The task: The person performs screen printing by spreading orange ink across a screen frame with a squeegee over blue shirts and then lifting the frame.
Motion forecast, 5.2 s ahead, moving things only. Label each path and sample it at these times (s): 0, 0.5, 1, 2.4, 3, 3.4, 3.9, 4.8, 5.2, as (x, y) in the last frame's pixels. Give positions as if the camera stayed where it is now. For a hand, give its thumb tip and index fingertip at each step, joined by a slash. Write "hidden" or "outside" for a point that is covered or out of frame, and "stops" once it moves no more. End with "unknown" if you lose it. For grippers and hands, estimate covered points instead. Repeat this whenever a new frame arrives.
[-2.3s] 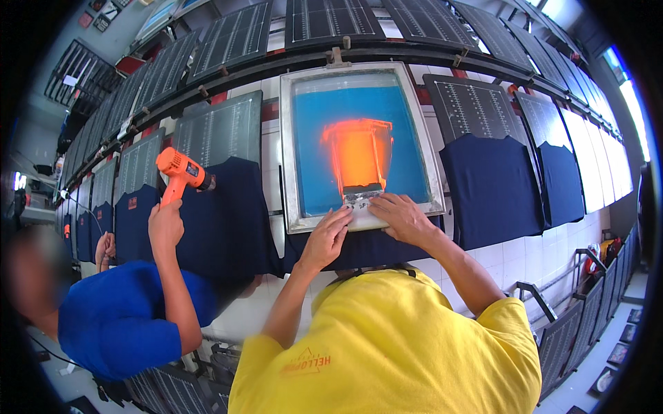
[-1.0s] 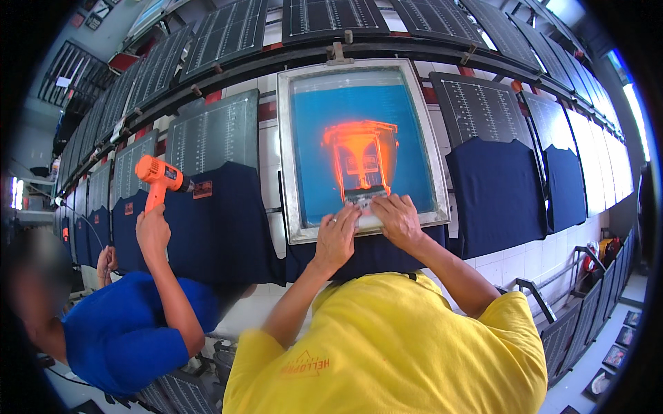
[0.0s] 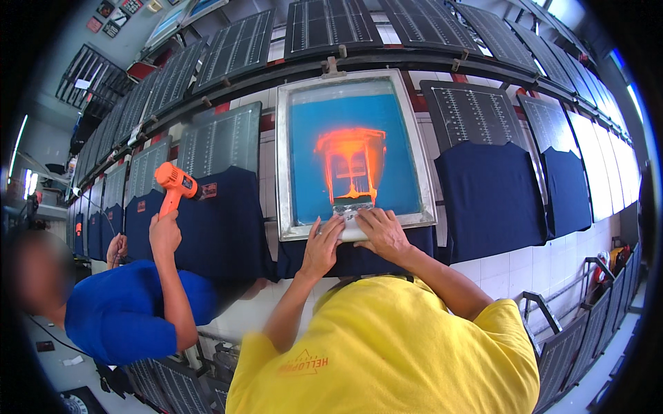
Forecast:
metal screen printing frame with blue mesh: (352, 153) (351, 150) (351, 152) (488, 151) (483, 146) (482, 145) (485, 146) stops
metal-handled squeegee: (353, 220) (346, 221) (348, 223) (487, 213) (482, 203) (481, 206) (480, 206) (501, 186) (492, 134)
left hand: (338, 239)/(344, 223) (286, 204)/(268, 195) (285, 202)/(273, 193) (445, 193)/(434, 183) (435, 184)/(424, 175) (435, 185)/(424, 176) (435, 185)/(422, 177) (482, 214)/(489, 220) (482, 217)/(487, 225)
right hand: (360, 243)/(359, 217) (414, 192)/(429, 177) (413, 191)/(427, 178) (525, 188)/(531, 178) (522, 180)/(528, 170) (520, 181)/(527, 170) (519, 181)/(525, 171) (510, 193)/(509, 181) (501, 144)/(496, 133)

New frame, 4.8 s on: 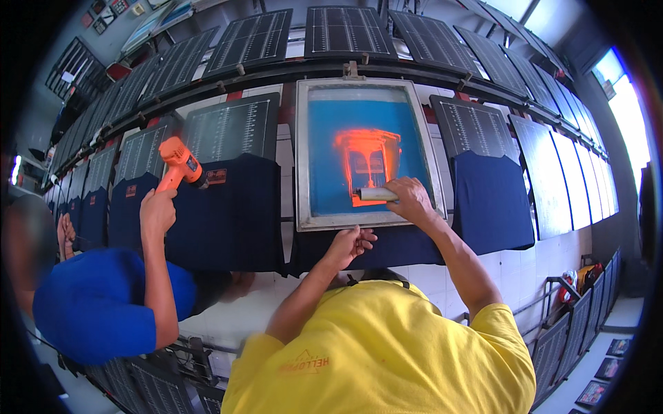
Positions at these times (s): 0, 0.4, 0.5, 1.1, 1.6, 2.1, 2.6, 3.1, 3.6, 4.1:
metal-handled squeegee: (377, 194) (373, 137) (373, 133) (375, 195) (367, 147) (372, 211) (372, 213) (365, 216) (371, 213) (372, 205)
left hand: (358, 225)/(370, 232) (358, 228)/(366, 238) (359, 228)/(367, 238) (358, 230)/(366, 240) (358, 232)/(366, 241) (358, 232)/(367, 240) (330, 223)/(336, 225) (302, 199)/(288, 195) (316, 202)/(299, 190) (362, 216)/(367, 199)
right hand: (390, 202)/(386, 188) (383, 147)/(379, 136) (381, 142)/(377, 130) (390, 210)/(386, 193) (380, 157)/(376, 147) (386, 228)/(380, 206) (422, 195)/(433, 182) (425, 190)/(435, 184) (410, 201)/(420, 182) (388, 219)/(382, 200)

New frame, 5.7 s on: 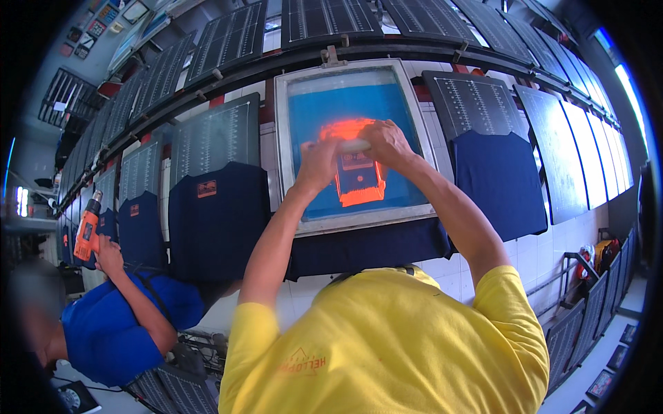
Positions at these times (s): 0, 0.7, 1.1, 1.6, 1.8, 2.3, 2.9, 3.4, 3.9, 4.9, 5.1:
metal screen printing frame with blue mesh: (352, 145) (352, 145) (354, 146) (354, 142) (355, 143) (398, 137) (493, 147) (485, 135) (483, 135) (495, 138) (494, 138)
metal-handled squeegee: (353, 147) (360, 210) (360, 209) (360, 215) (360, 215) (401, 213) (496, 204) (488, 189) (485, 192) (502, 180) (504, 162)
left hand: (336, 153)/(341, 138) (349, 233)/(353, 216) (301, 200)/(281, 189) (292, 196)/(277, 187) (289, 197)/(279, 186) (322, 194)/(306, 181) (448, 187)/(436, 178) (442, 172)/(432, 164) (441, 172)/(434, 165) (485, 204)/(490, 211) (487, 205)/(491, 214)
right hand: (367, 150)/(363, 142) (372, 235)/(370, 209) (427, 177)/(434, 163) (419, 176)/(434, 163) (419, 176)/(434, 163) (462, 172)/(471, 158) (528, 174)/(533, 163) (519, 163)/(524, 152) (516, 164)/(520, 154) (515, 188)/(513, 175) (513, 168)/(512, 158)

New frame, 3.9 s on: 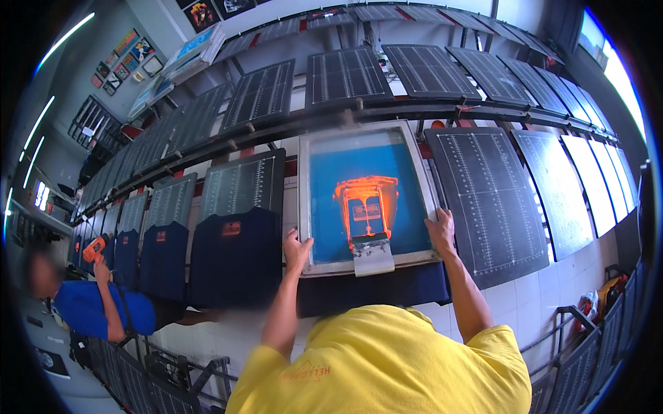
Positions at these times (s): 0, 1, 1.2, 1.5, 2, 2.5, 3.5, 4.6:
metal-handled squeegee: (372, 257) (374, 244) (380, 224) (387, 177) (364, 189) (376, 181) (371, 199) (378, 257)
left hand: (309, 238)/(305, 231) (355, 270)/(368, 277) (358, 271)/(369, 280) (358, 275)/(368, 286) (359, 275)/(367, 285) (357, 275)/(367, 286) (357, 276)/(366, 286) (325, 269)/(329, 268)
right hand: (427, 223)/(438, 209) (391, 253)/(383, 239) (392, 231)/(388, 219) (389, 189)/(395, 178) (377, 195)/(370, 185) (385, 189)/(382, 180) (383, 203)/(375, 193) (430, 230)/(440, 217)

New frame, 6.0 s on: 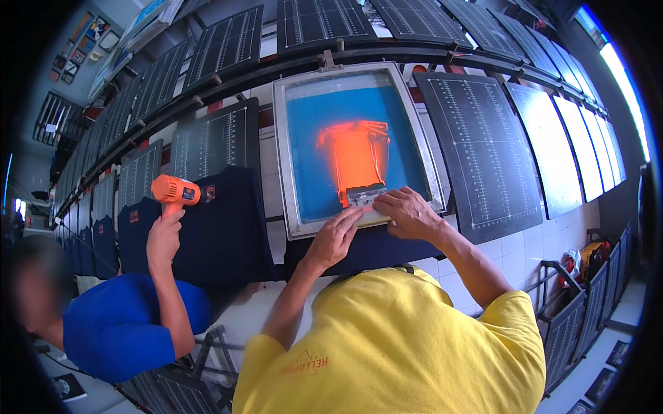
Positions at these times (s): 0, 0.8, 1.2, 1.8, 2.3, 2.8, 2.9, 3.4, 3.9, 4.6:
metal screen printing frame with blue mesh: (354, 149) (354, 149) (354, 149) (354, 149) (354, 149) (354, 149) (354, 149) (350, 144) (371, 143) (529, 183)
metal-handled squeegee: (369, 206) (356, 164) (362, 204) (350, 148) (359, 191) (362, 211) (360, 211) (354, 213) (373, 219) (504, 242)
left hand: (354, 226)/(359, 212) (340, 180)/(347, 163) (348, 217)/(355, 198) (336, 152)/(340, 138) (342, 206)/(351, 189) (346, 232)/(345, 212) (329, 220)/(319, 200) (291, 204)/(273, 198) (302, 205)/(286, 196) (473, 197)/(463, 187)
right hand: (392, 222)/(379, 206) (371, 169)/(365, 162) (383, 212)/(372, 196) (366, 148)/(361, 141) (378, 196)/(370, 187) (378, 226)/(380, 202) (397, 201)/(404, 180) (416, 179)/(430, 169) (438, 187)/(449, 175) (544, 240)/(547, 234)

